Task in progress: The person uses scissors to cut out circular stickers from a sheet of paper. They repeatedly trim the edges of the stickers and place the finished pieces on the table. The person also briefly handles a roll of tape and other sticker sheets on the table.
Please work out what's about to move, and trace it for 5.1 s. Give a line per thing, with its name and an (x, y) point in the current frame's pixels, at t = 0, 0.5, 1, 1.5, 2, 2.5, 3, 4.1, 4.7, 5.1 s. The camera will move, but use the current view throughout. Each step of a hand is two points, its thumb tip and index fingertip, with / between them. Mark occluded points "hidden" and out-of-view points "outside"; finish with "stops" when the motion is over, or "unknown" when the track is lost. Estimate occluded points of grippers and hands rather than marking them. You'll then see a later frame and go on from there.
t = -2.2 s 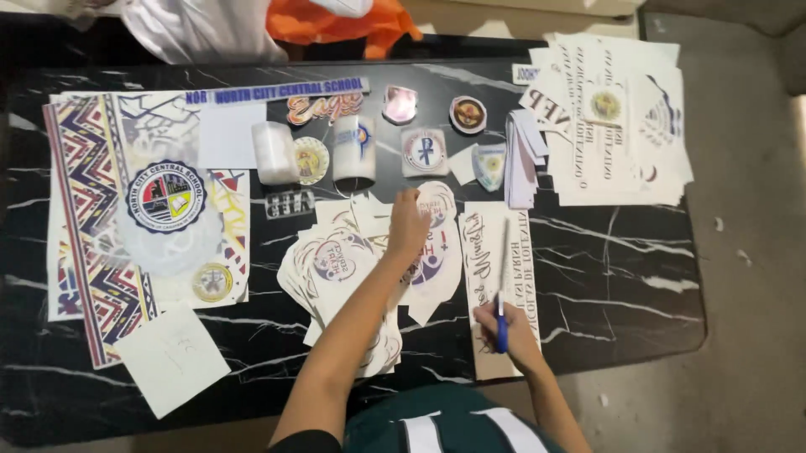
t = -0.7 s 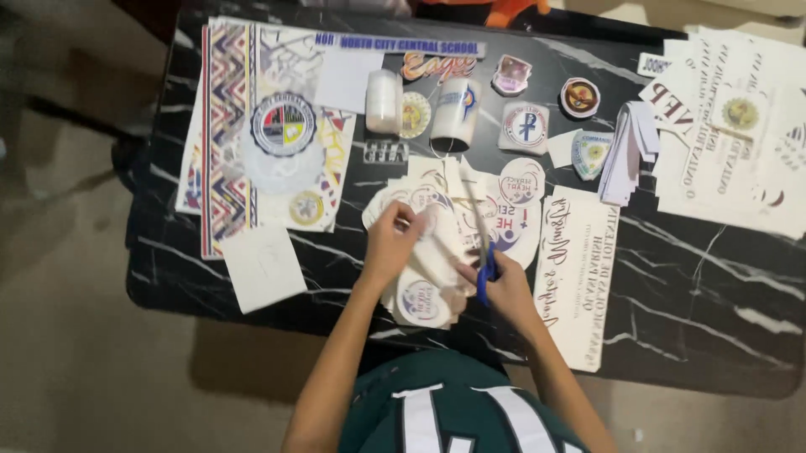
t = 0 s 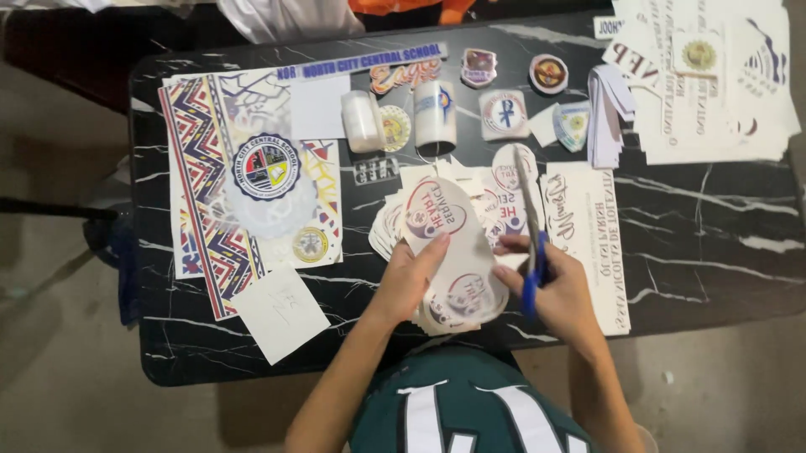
blue-handled scissors: (534, 242) (561, 302) (556, 294) (545, 288) (539, 282) (534, 272) (535, 271) (541, 249) (508, 251) (502, 253)
Heart Service sticker paper: (451, 252) (451, 240) (475, 246) (468, 247) (469, 244) (480, 244) (487, 249) (457, 177) (441, 174) (443, 177)
left hand: (444, 241)/(456, 232) (457, 233)/(445, 178) (480, 236)/(472, 182) (461, 205)/(476, 184) (457, 200)/(475, 183) (464, 201)/(484, 189) (476, 206)/(494, 194) (448, 199)/(443, 179) (454, 192)/(454, 178) (454, 193)/(448, 179)
right hand: (496, 271)/(503, 244) (580, 347)/(545, 323) (590, 340)/(544, 317) (583, 343)/(561, 320) (566, 331)/(567, 318) (567, 336)/(568, 307) (571, 334)/(567, 305) (549, 307)/(542, 292) (505, 307)/(489, 289) (496, 307)/(483, 292)

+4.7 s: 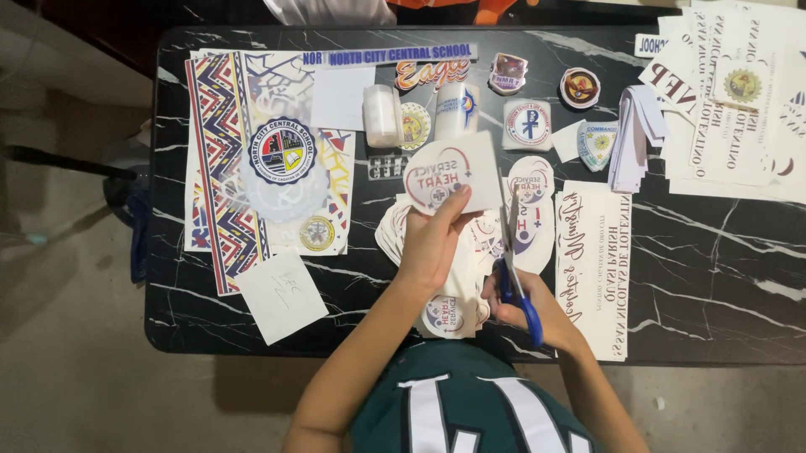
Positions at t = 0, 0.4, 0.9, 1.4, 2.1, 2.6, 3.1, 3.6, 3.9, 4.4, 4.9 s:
Heart Service sticker paper: (451, 175) (452, 178) (456, 184) (457, 186) (458, 188) (458, 189) (458, 191) (460, 194) (461, 197) (463, 200) (469, 214)
left hand: (462, 195)/(463, 179) (461, 196)/(457, 181) (475, 206)/(471, 185) (471, 205)/(469, 189) (475, 206)/(471, 184) (477, 205)/(473, 187) (478, 205)/(472, 185) (481, 209)/(476, 191) (481, 208)/(476, 192) (484, 217)/(478, 198) (493, 232)/(489, 210)
right hand: (499, 317)/(487, 296) (490, 317)/(480, 298) (486, 317)/(475, 301) (485, 314)/(477, 299) (484, 310)/(478, 297) (480, 311)/(481, 299) (481, 311)/(488, 306) (482, 306)/(494, 309) (486, 306)/(498, 305) (495, 328)/(502, 308) (510, 326)/(508, 311)

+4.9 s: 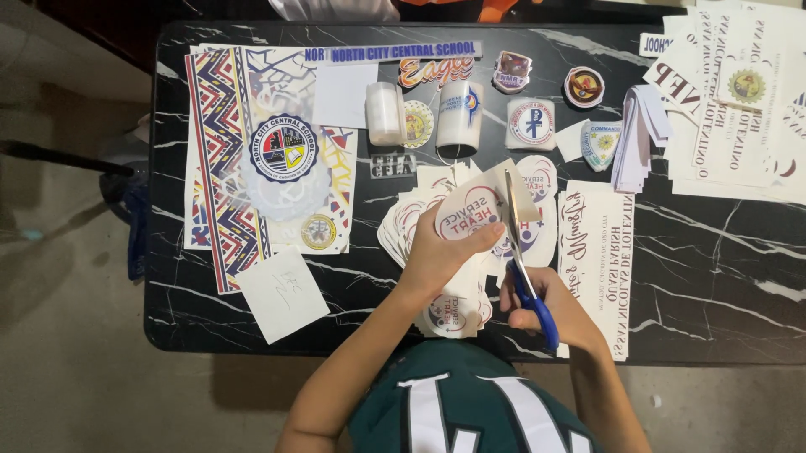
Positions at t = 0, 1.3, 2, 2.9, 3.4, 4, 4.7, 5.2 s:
Heart Service sticker paper: (472, 211) (478, 218) (476, 216) (478, 224) (470, 223) (470, 231) (467, 225) (465, 174)
left hand: (497, 230)/(493, 208) (501, 231)/(492, 214) (495, 233)/(490, 213) (492, 247)/(487, 225) (477, 246)/(472, 221) (473, 259)/(474, 235) (472, 253)/(466, 227) (465, 184)/(466, 169)
right hand: (514, 325)/(511, 308) (523, 330)/(514, 308) (515, 331)/(516, 310) (522, 339)/(528, 315) (516, 340)/(531, 318) (523, 352)/(526, 322) (511, 335)/(524, 318) (506, 318)/(507, 301)

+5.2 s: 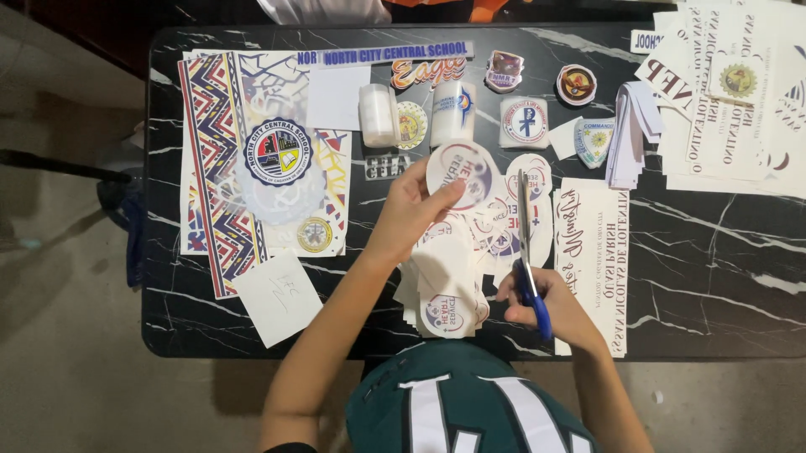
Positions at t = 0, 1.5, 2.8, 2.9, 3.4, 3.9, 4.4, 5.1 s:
blue-handled scissors: (526, 259) (527, 254) (526, 259) (525, 259) (525, 259) (528, 252) (514, 215) (572, 170)
Heart Service sticker paper: (461, 175) (481, 209) (479, 205) (479, 206) (482, 206) (465, 261) (473, 231) (534, 181)
Heart Service sticker paper: (445, 267) (445, 267) (445, 267) (445, 267) (445, 267) (445, 267) (445, 267) (574, 233)
left hand: (461, 185)/(462, 170) (489, 221)/(486, 196) (482, 222)/(479, 198) (484, 222)/(481, 196) (486, 222)/(485, 198) (471, 279)/(474, 268) (460, 228)/(455, 212) (467, 272)/(466, 238)
right hand: (504, 318)/(505, 301) (524, 316)/(501, 298) (523, 321)/(515, 309) (520, 320)/(513, 309) (502, 313)/(511, 311) (503, 279)/(505, 281) (489, 240)/(496, 240) (554, 190)/(568, 198)

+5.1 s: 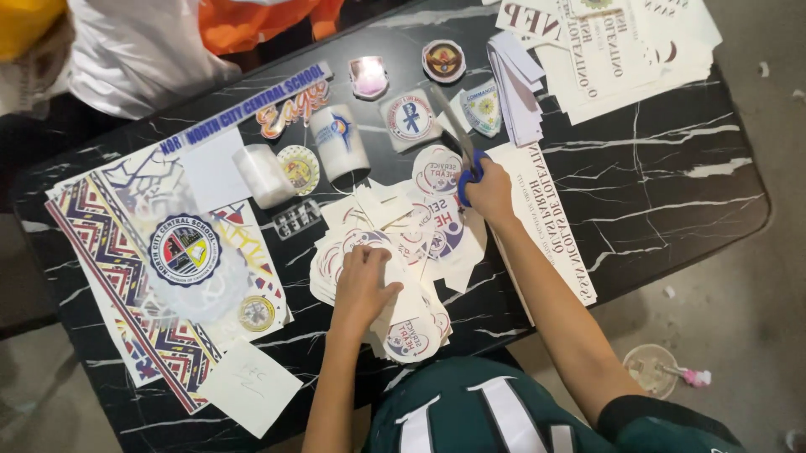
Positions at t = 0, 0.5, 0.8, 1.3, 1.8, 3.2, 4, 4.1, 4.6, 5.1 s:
blue-handled scissors: (465, 148) (454, 150) (449, 196) (431, 220) (444, 310) (410, 302) (407, 304) (408, 302) (415, 299) (422, 298)
Heart Service sticker paper: (398, 287) (405, 269) (398, 256) (366, 326) (346, 356) (223, 397) (223, 406) (222, 407) (228, 411) (243, 408)
left hand: (401, 290)/(387, 257) (406, 287)/(394, 260) (389, 268)/(385, 260) (363, 285)/(359, 276) (346, 299)/(368, 274) (354, 276)/(339, 256) (359, 278)/(342, 259) (359, 276)/(343, 260) (364, 281)/(345, 263) (374, 283)/(356, 265)
right hand: (457, 174)/(473, 175) (467, 176)/(471, 161) (435, 222)/(443, 210) (423, 270)/(419, 261) (459, 302)/(437, 296) (417, 367)/(407, 329) (420, 369)/(416, 346) (422, 367)/(420, 347) (420, 357)/(431, 349) (428, 358)/(441, 346)

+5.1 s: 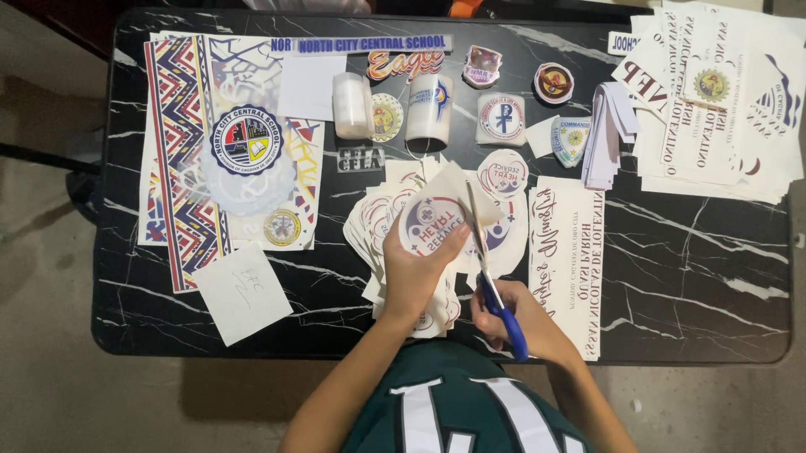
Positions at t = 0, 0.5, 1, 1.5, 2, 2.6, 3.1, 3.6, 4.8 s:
blue-handled scissors: (485, 269) (489, 270) (489, 273) (492, 273) (492, 276) (493, 284) (495, 278) (496, 275) (494, 284)
Heart Service sticker paper: (440, 219) (442, 221) (441, 223) (448, 230) (449, 235) (447, 242) (443, 227) (446, 226) (442, 239)
left hand: (463, 231)/(450, 211) (467, 235)/(455, 211) (465, 241)/(455, 213) (472, 251)/(466, 219) (468, 261)/(461, 222) (463, 273)/(460, 233) (453, 243)/(451, 214) (443, 224)/(441, 210) (457, 238)/(452, 219)
right hand: (475, 320)/(479, 321) (477, 317)/(485, 320) (477, 318)/(486, 320) (483, 319)/(492, 323) (489, 326)/(494, 325) (493, 339)/(497, 334) (499, 336)/(496, 331) (493, 328)/(495, 329) (491, 347)/(497, 338)

